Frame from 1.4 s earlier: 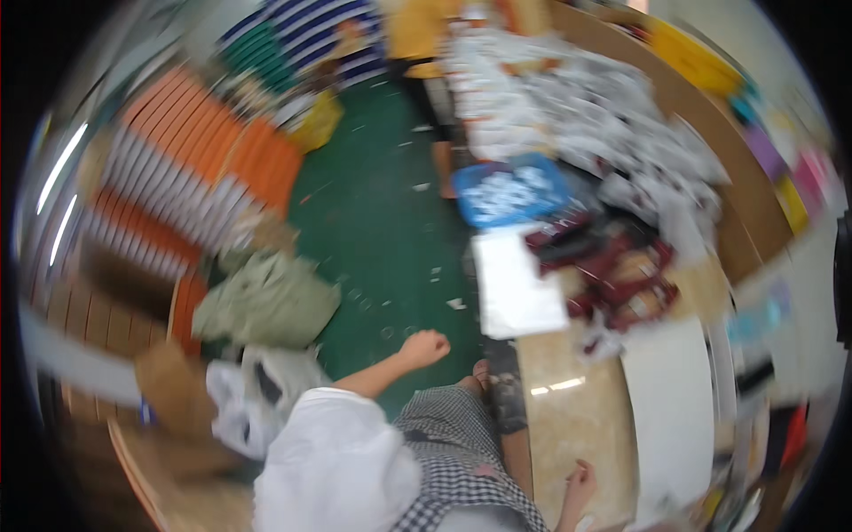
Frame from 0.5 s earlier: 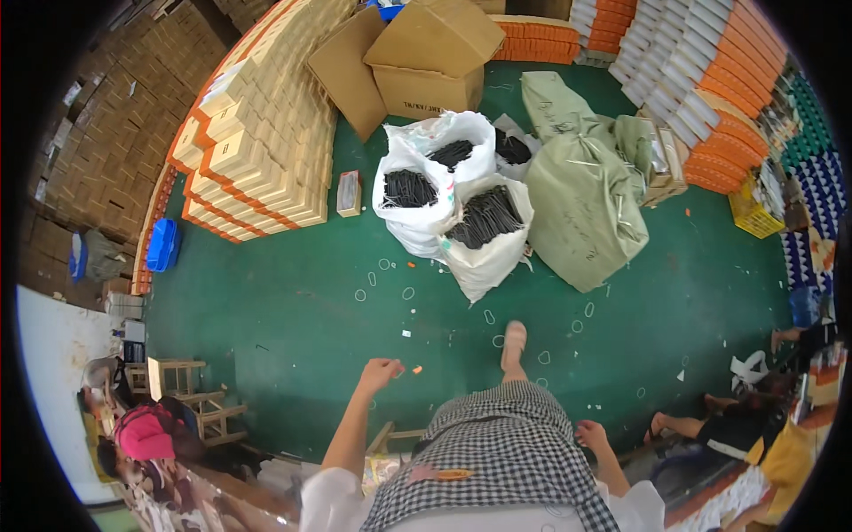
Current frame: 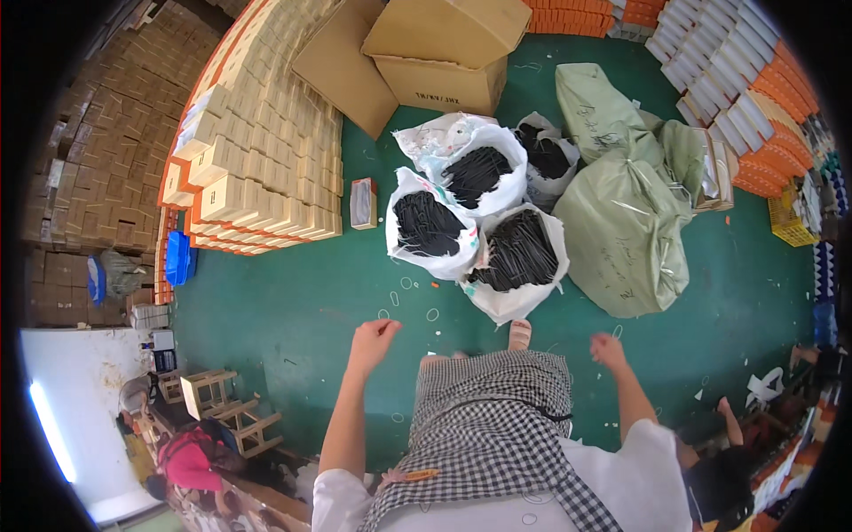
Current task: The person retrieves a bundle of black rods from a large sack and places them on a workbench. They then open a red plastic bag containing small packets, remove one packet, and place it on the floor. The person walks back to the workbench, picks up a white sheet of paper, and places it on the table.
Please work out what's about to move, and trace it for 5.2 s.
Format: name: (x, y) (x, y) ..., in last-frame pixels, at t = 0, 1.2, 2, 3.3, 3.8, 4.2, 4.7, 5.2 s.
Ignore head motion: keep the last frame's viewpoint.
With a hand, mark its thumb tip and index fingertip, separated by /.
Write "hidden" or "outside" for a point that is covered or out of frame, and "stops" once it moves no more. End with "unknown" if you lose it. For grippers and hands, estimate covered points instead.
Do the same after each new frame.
bundle of black rods: hidden hidden (485, 182) (491, 190) (470, 170) (441, 168) (405, 320) (293, 516)
white woven sack with green print: (477, 170) (506, 196) (488, 182) (500, 190) (478, 167) (478, 167) (478, 167) hidden
left hand: (395, 324)/(395, 326) (419, 316)/(419, 315) (452, 210)/(455, 205) (476, 190)/(465, 191) (471, 168)/(474, 183) (429, 183)/(438, 196) (434, 269)/(451, 298) (331, 507)/(334, 500)
right hand: (593, 340)/(591, 341) (494, 182)/(493, 177) (491, 185)/(508, 186) (480, 187)/(484, 201) (473, 168)/(489, 179) (431, 173)/(465, 192) (392, 306)/(424, 336) (298, 511)/(311, 511)

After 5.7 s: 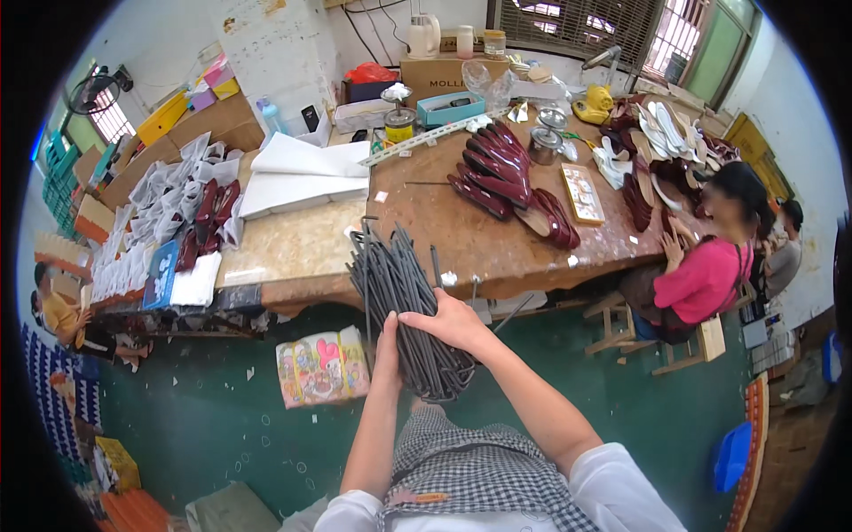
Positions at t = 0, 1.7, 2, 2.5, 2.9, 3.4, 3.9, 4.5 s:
bundle of black rods: (410, 313) (407, 182) stops
red plastic bag: (371, 73) (371, 73) (374, 75) (347, 33) (362, 120) (458, 224) (457, 235) (457, 236)
left hand: (388, 313)/(409, 312) (338, 182)/(334, 192) (338, 185)/(334, 192) (333, 177)/(329, 183) (385, 130)/(390, 114) (445, 242)/(444, 229) (437, 224)/(439, 212) (430, 220)/(431, 196)
right hand: (405, 318)/(432, 297) (372, 94)/(374, 90) (366, 67)/(373, 70) (369, 8)/(365, 12) (401, 74)/(398, 78) (506, 212)/(510, 206) (468, 241)/(470, 240) (481, 247)/(481, 251)

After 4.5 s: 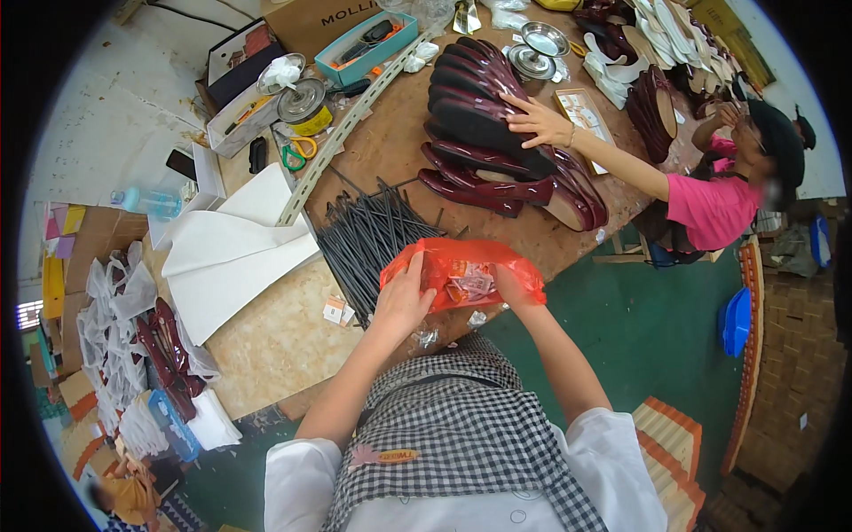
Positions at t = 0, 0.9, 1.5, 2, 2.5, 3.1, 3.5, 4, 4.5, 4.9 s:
red plastic bag: (462, 273) (474, 274) (487, 278) (479, 281) (485, 271) (485, 277) (494, 267) (486, 282) stops
left hand: (430, 293)/(412, 248) (437, 291)/(426, 248) (465, 292)/(463, 265) (476, 284)/(462, 270) (461, 285)/(461, 274) (438, 273)/(442, 260) (440, 270)/(449, 247) (447, 271)/(455, 246) (449, 263)/(456, 238) (446, 258)/(453, 233)
right hand: (490, 264)/(487, 262) (498, 265)/(499, 267) (502, 277)/(491, 280) (525, 269)/(516, 275) (553, 243)/(558, 235) (490, 281)/(488, 270) (507, 270)/(509, 258) (535, 218)/(531, 214) (531, 251)/(529, 244) (469, 304)/(467, 292)

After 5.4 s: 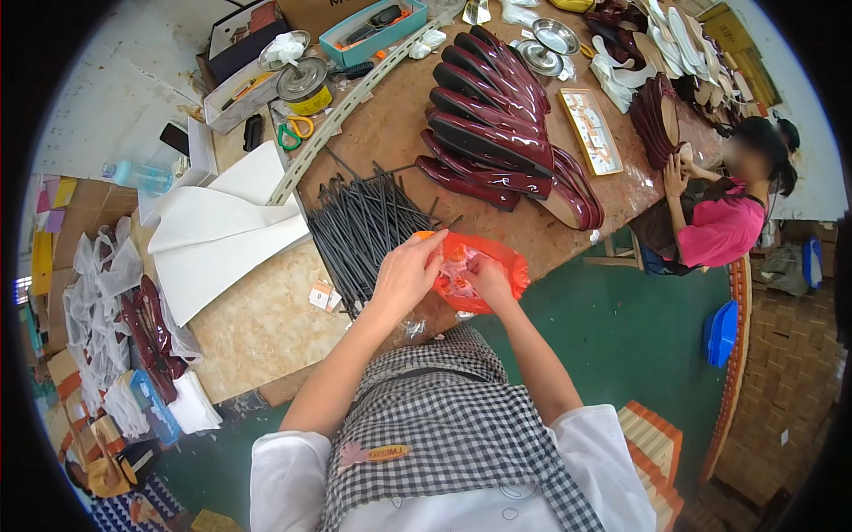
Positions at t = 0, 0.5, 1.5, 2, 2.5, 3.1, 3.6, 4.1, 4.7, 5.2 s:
red plastic bag: (479, 271) (455, 277) stops
orange and white snack packet: (457, 266) (499, 271) (548, 383) (537, 325) (574, 310) (586, 317) (590, 332) (591, 342) (589, 348) (597, 378)
left hand: (437, 258)/(441, 231) (481, 290)/(484, 285) (562, 365)/(546, 364) (554, 297)/(545, 311) (579, 284)/(578, 289) (582, 326)/(586, 312) (574, 339)/(576, 326) (571, 347)/(574, 331) (565, 359)/(561, 354) (573, 388)/(592, 367)
right hand: (463, 274)/(473, 269) (517, 277)/(517, 279) (567, 374)/(574, 369) (583, 351)/(586, 353) (564, 385)/(572, 375) (571, 336)/(554, 343) (580, 347)/(579, 338) (578, 356)/(585, 339) (577, 364)/(588, 354) (578, 387)/(595, 376)

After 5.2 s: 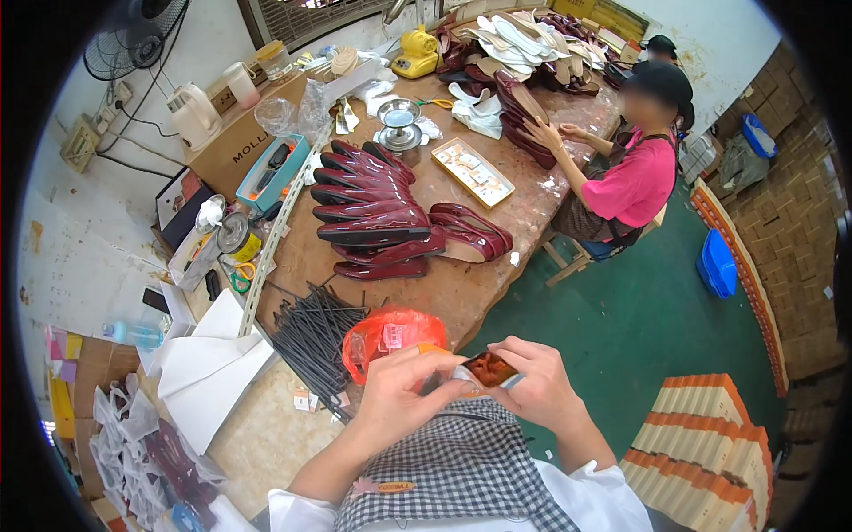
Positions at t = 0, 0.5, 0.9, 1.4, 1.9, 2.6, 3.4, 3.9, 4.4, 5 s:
red plastic bag: (391, 342) (391, 342) (391, 342) (392, 352) (379, 353) (390, 343) (396, 352) (399, 353) (395, 361) (395, 361)
orange and white snack packet: (487, 371) (464, 406) (439, 440) (398, 491) (400, 489) (389, 464) (317, 436) (300, 424) (283, 426) (349, 447)
left hand: (461, 387)/(463, 362) (451, 511)/(470, 505) (441, 512)/(456, 508) (382, 523)/(388, 514) (373, 498)/(382, 486) (392, 467)/(380, 444) (338, 442)/(314, 420) (306, 430)/(285, 408) (276, 435)/(252, 404) (359, 451)/(323, 430)
right hand: (481, 387)/(489, 371) (502, 475)/(511, 468) (473, 482)/(470, 463) (399, 361)/(401, 362) (413, 352)/(411, 349) (483, 237)/(480, 233) (439, 348)/(444, 325) (429, 364)/(426, 347) (540, 351)/(471, 362) (652, 453)/(635, 469)

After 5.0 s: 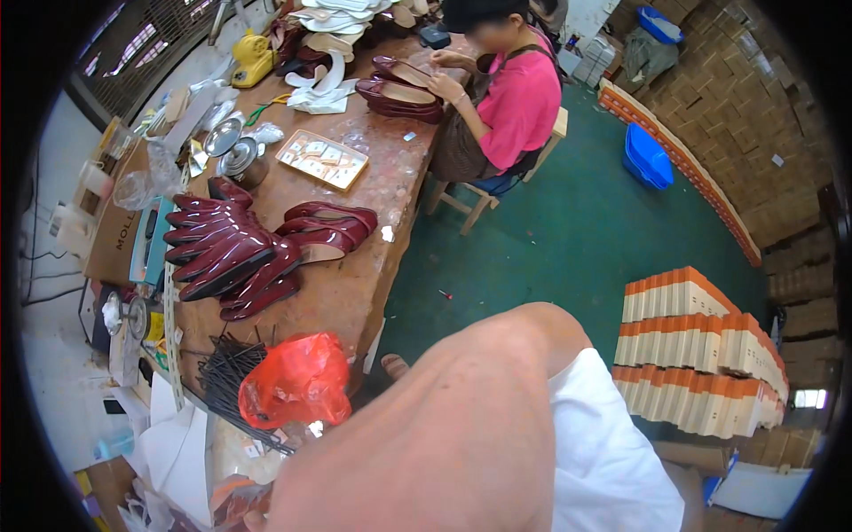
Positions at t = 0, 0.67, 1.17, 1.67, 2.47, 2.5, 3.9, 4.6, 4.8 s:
orange and white snack packet: (237, 497) (397, 496) (453, 385) (448, 413) (434, 480) (422, 488) (300, 449) (271, 473) (261, 469)
small red lollipop: (446, 294) (446, 294) (446, 294) (453, 298) (433, 310) (412, 336) hidden hidden hidden
left hand: (238, 502)/(217, 485) (403, 501)/(370, 485) (454, 383)/(440, 391) (451, 380)/(445, 377) (443, 474)/(430, 474) (429, 482)/(416, 484) (296, 466)/(282, 448) (261, 481)/(248, 471) (257, 482)/(249, 477)
right hand: outside (608, 395)/(597, 388) (481, 298)/(477, 292) (457, 314)/(455, 306) (466, 307)/(455, 313) (444, 330)/(432, 340) (308, 460)/(295, 445) (279, 476)/(271, 465) (271, 479)/(263, 469)

